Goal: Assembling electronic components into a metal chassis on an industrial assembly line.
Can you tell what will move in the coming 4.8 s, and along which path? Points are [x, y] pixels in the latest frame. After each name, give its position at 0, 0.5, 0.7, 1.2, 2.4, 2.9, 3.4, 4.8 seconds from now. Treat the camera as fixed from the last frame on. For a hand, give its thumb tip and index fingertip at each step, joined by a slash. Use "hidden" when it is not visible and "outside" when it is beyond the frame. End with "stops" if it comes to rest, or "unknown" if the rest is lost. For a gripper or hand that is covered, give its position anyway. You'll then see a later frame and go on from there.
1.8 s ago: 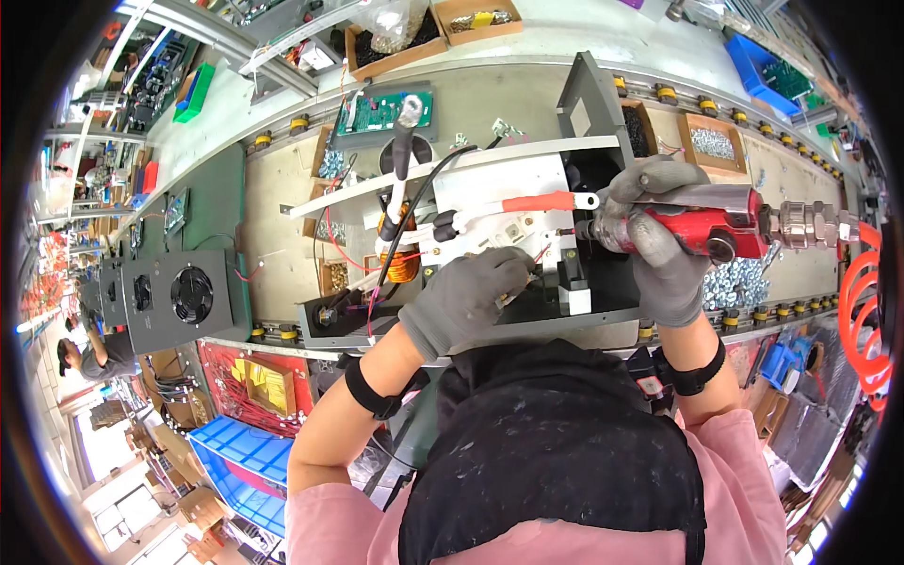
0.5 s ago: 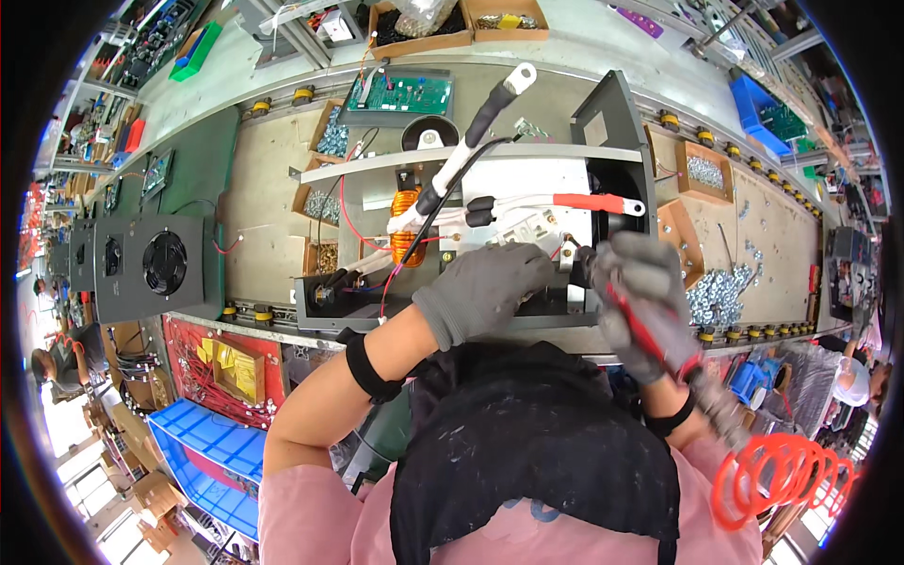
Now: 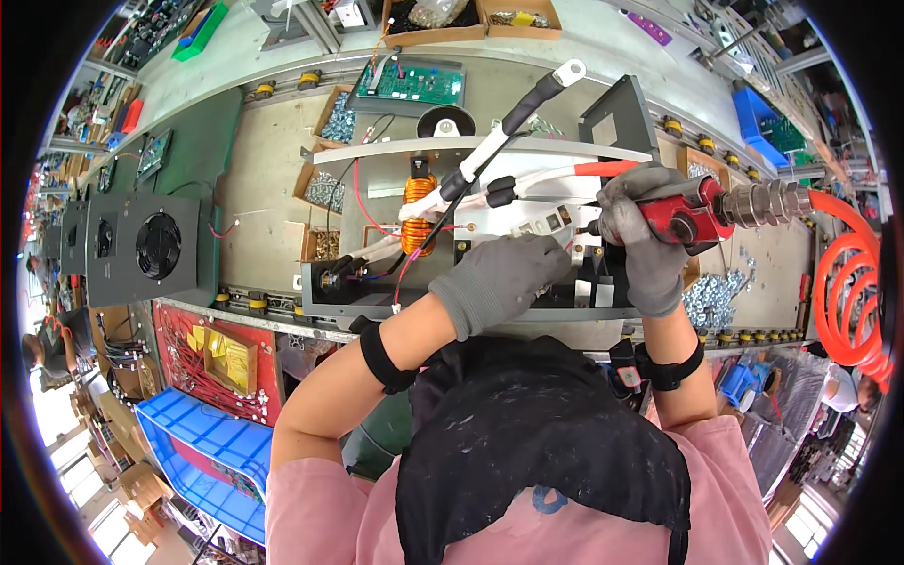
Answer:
red pneumatic screwdriver: [681, 216] [675, 218] [675, 216] [666, 202] [658, 186] [728, 221] [784, 280] [822, 357]
open grey metal chassis with components: [483, 229] [483, 229] [483, 229] [483, 229] [470, 216] [560, 226] [646, 248] [646, 248]
small green circuit board with blue component: hidden hidden hidden [525, 229] [683, 291] stops
grey work pallet: [492, 141] [492, 141] [492, 141] [492, 141] [492, 179] [532, 211] [603, 200] [603, 200]
left hand: [529, 283]/[553, 267] [534, 280]/[554, 263] [539, 276]/[558, 253] [544, 239]/[551, 200] [505, 230]/[502, 223] [482, 195]/[507, 182] [432, 253]/[436, 246] [732, 288]/[710, 311]
right hand: [613, 204]/[628, 189] [604, 209]/[620, 194] [604, 208]/[619, 193] [600, 212]/[610, 184] [609, 204]/[611, 172] [682, 214]/[688, 184] [763, 258]/[768, 242] [827, 370]/[843, 337]

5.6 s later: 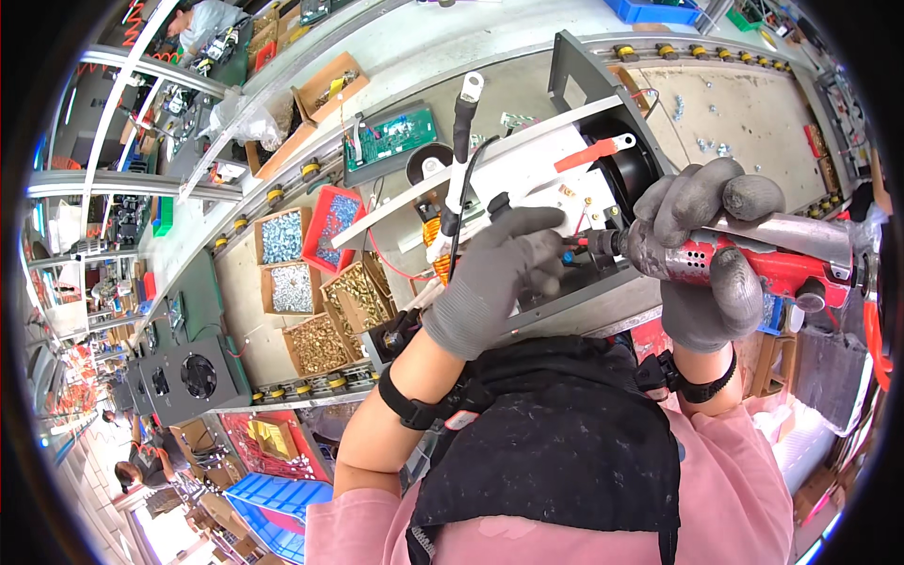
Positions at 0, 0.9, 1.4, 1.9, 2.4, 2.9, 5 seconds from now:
red pneumatic screwdriver: [734, 260] [677, 122] [747, 248] [755, 280] [782, 285] [740, 251] [662, 206]
open grey metal chassis with components: [516, 226] [516, 226] [516, 226] [516, 226] [516, 226] [512, 232] [491, 235]
small green circuit board with blue component: [565, 258] [565, 258] [565, 258] [565, 258] [565, 258] [559, 257] [501, 267]
white cable with red sleeve and lug: [585, 155] [585, 155] [585, 155] [585, 155] [585, 155] [585, 155] [518, 221]
small brass screw: hidden hidden [556, 239] [571, 249] [650, 246] [607, 238] hidden
left hand: [546, 243]/[557, 230] [547, 238]/[555, 234] [540, 215]/[563, 230] [559, 239]/[545, 271] [581, 276]/[563, 267] [573, 286]/[563, 275] [476, 218]/[500, 199]
right hand: [728, 276]/[740, 199] [613, 110]/[625, 88] [732, 244]/[730, 171] [746, 283]/[750, 213] [768, 286]/[783, 227] [732, 246]/[733, 192] [676, 178]/[648, 167]

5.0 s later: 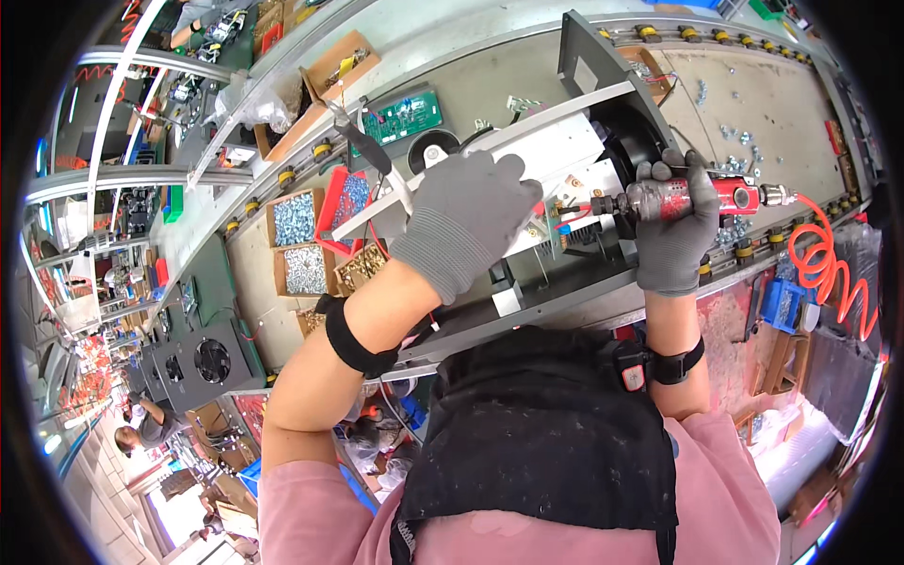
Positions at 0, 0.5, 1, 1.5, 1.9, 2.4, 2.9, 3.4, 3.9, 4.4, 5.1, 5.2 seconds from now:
red pneumatic screwdriver: [688, 198] [642, 218] [585, 236] [406, 257] [280, 287] [264, 292] [218, 318] [201, 331] [590, 194] [583, 216] stops
open grey metal chassis with components: [508, 219] [478, 239] [449, 246] [423, 257] [390, 274] [359, 291] [365, 285] [357, 283] [350, 285] [304, 236] [354, 239] [344, 237]
white cable with red sleeve and lug: [538, 208] [491, 211] [455, 229] [422, 235] [358, 236] [322, 254] [336, 275] [320, 275] [311, 223] stops
left hand: [494, 203]/[519, 184] [452, 214]/[482, 195] [428, 227]/[454, 212] [407, 237]/[423, 220] [372, 242]/[359, 225] [326, 262]/[319, 251] [320, 259]/[319, 243] [304, 261]/[304, 247] [358, 365]/[348, 355] [236, 242]/[244, 241] [369, 289]/[359, 266] [384, 292]/[365, 244]
right hand: [703, 169]/[674, 155] [681, 183]/[651, 161] [640, 195]/[616, 172] [479, 231]/[496, 172] [348, 276]/[350, 217] [278, 297]/[274, 247] [254, 314]/[236, 287] [235, 318]/[220, 283] [600, 209]/[623, 191] [494, 236]/[494, 209] [498, 237]/[499, 219] [442, 286]/[405, 260]

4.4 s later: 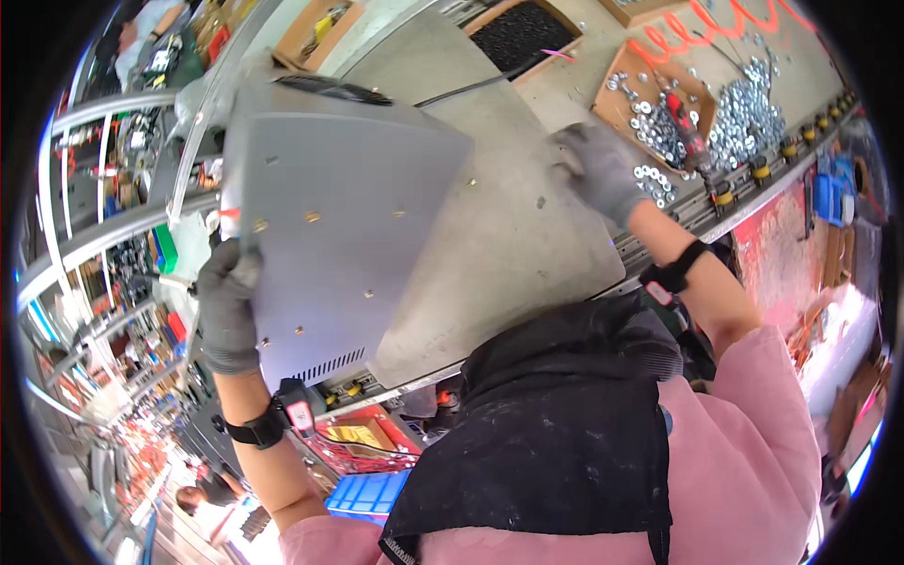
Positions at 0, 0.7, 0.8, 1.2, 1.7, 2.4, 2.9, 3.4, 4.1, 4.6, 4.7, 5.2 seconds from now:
red pneumatic screwdriver: [686, 130] [686, 130] [686, 130] [676, 116] [789, 73] [459, 429] [479, 387] [774, 111] [791, 95] hidden hidden [860, 266]
open grey metal chassis with components: [332, 226] [398, 212] [392, 210] [411, 196] [411, 196] [411, 196] [411, 196] [429, 210] [442, 202] [428, 205] stops
small brass screw: hidden hidden hidden [550, 246] [485, 264] [401, 289] [363, 277] [289, 253] [372, 198] [361, 230] [406, 289] [498, 308]
left hand: [254, 255]/[262, 251] [466, 263]/[444, 235] [526, 258]/[474, 194] [558, 254]/[571, 209] [460, 238]/[485, 211] [359, 272]/[436, 312] [363, 295]/[372, 278] [366, 177]/[323, 153] [375, 135]/[364, 134] [356, 134]/[344, 131] [365, 135]/[341, 133] [356, 224]/[332, 198]
right hand: [567, 168]/[559, 138] [608, 162]/[608, 140] [589, 231]/[559, 203] [676, 147]/[689, 114] [836, 103]/outside outside/[242, 477] outside/[165, 510] unknown

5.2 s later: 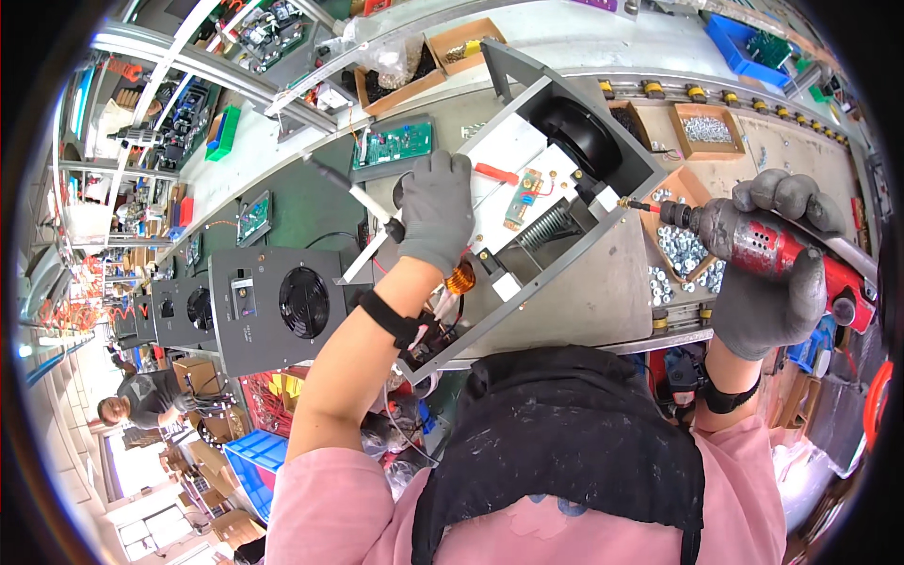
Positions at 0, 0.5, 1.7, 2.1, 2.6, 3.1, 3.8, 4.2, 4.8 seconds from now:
red pneumatic screwdriver: [777, 250] [736, 171] [683, 176] [654, 151] [628, 141] [541, 152] [528, 158] [532, 155] [511, 139]
open grey metal chassis with components: [508, 212] [508, 218] [471, 212] [489, 218] [487, 222] [480, 228] [476, 238] stops
white cable with black sleeve and lug: [333, 177] [333, 177] [395, 172] [477, 197] [487, 197] [481, 195] [474, 203] [465, 198] [466, 201]
white cable with red sleeve and lug: [496, 174] [496, 174] [496, 174] [496, 174] [496, 174] [496, 174] [491, 173] [473, 173] [473, 173]
small brass screw: [624, 202] [587, 162] [534, 181] [530, 175] [520, 178] hidden hidden hidden hidden
left hand: [460, 191]/[456, 164] [485, 176]/[472, 163] [388, 186]/[406, 163] [456, 207]/[463, 201] [469, 203]/[479, 198] [472, 208]/[484, 195] [492, 204]/[504, 186] [502, 204]/[509, 156] [503, 210]/[505, 167]
right hand: [813, 282]/[812, 205] [777, 192]/[753, 119] [731, 179]/[708, 114] [684, 147]/[659, 97] [654, 127]/[632, 90] [527, 163]/[527, 126] [495, 184]/[490, 162] [492, 186]/[491, 164] [500, 151]/[491, 109]

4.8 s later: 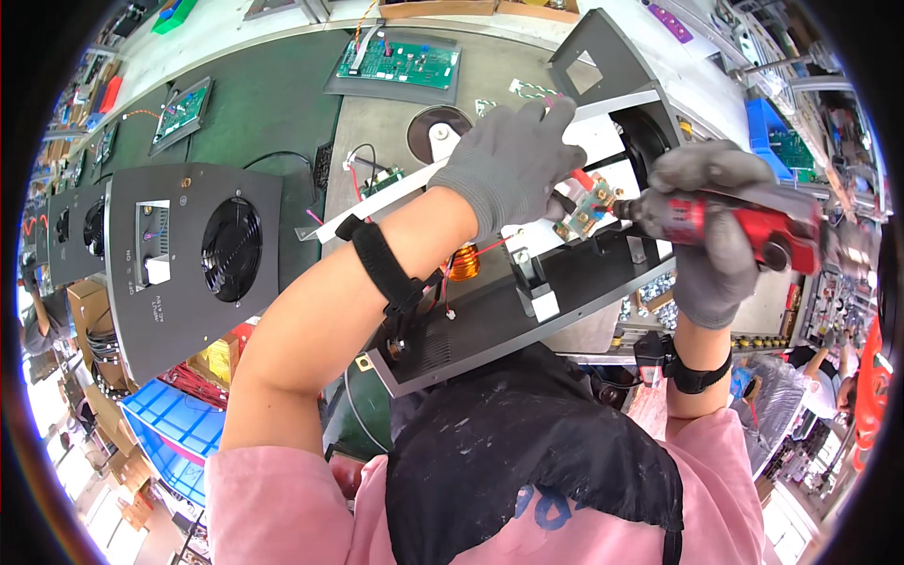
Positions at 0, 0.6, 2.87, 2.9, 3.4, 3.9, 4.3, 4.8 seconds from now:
red pneumatic screwdriver: [734, 226] [731, 198] [729, 213] [725, 214] [724, 231] [723, 231] [723, 230] [728, 248]
thin black wire with connector: hidden hidden hidden hidden [459, 221] [520, 111] [481, 16] [481, 16]
left hand: [550, 204]/[571, 156] [552, 203]/[572, 156] [562, 174]/[573, 132] [564, 160]/[570, 119] [526, 123]/[498, 112] [567, 16]/[568, 19] [472, 130]/[479, 86] [495, 178]/[480, 165]
right hand: [714, 225]/[718, 163] [693, 171]/[708, 144] [657, 228]/[666, 192] [655, 224]/[663, 188] [674, 221]/[700, 139] [673, 223]/[692, 158] [670, 220]/[688, 167] [707, 251]/[714, 198]

